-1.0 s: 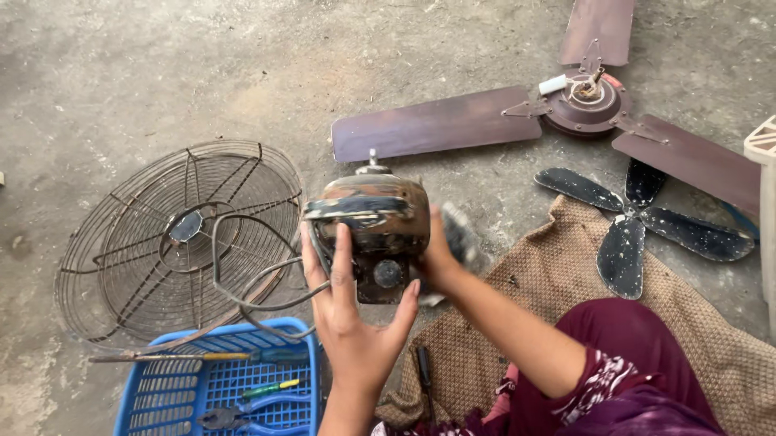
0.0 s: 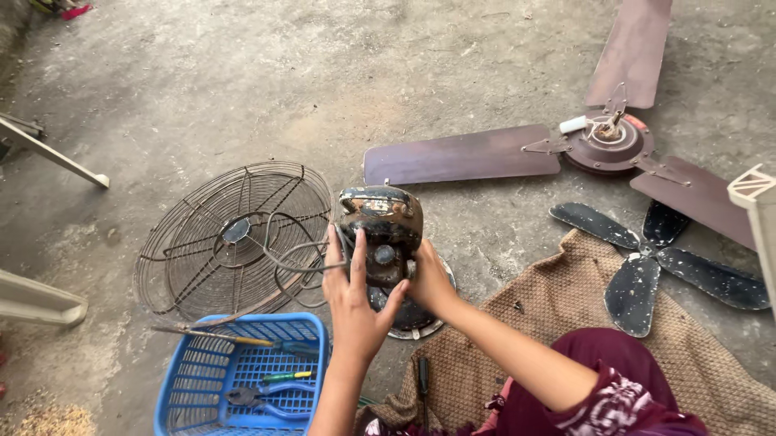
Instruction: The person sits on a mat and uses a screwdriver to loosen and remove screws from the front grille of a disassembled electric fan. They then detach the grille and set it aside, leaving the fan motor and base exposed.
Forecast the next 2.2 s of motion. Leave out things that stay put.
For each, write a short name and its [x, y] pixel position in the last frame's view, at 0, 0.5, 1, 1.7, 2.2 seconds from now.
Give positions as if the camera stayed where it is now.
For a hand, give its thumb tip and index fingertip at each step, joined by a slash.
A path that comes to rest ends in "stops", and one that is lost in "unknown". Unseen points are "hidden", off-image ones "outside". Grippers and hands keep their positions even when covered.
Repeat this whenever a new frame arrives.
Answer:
left hand: [408, 283]/[360, 231] [397, 341]/[368, 312] [434, 385]/[421, 352] [301, 346]/[285, 345] [249, 358]/[212, 362]
right hand: [396, 269]/[401, 237] [424, 307]/[426, 288] [428, 352]/[428, 342] [412, 365]/[393, 331] [296, 410]/[272, 379]

